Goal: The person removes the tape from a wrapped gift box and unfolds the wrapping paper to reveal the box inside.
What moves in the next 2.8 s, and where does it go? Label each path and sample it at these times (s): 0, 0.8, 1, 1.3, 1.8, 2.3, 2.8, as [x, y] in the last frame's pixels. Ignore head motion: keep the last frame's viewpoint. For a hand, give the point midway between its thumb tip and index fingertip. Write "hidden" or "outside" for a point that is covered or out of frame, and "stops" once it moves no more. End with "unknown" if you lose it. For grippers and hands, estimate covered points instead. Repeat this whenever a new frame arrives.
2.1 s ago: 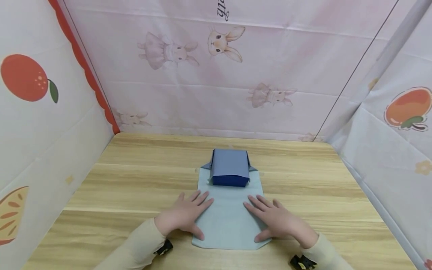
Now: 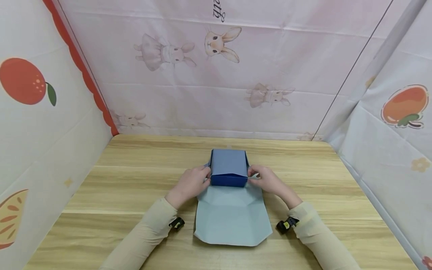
left hand: [206, 179] [202, 164] [201, 156] [201, 145] [204, 132] [208, 136] [209, 146]
right hand: [245, 179] [252, 162] [254, 155] [253, 144] [247, 131] [243, 137] [238, 149]

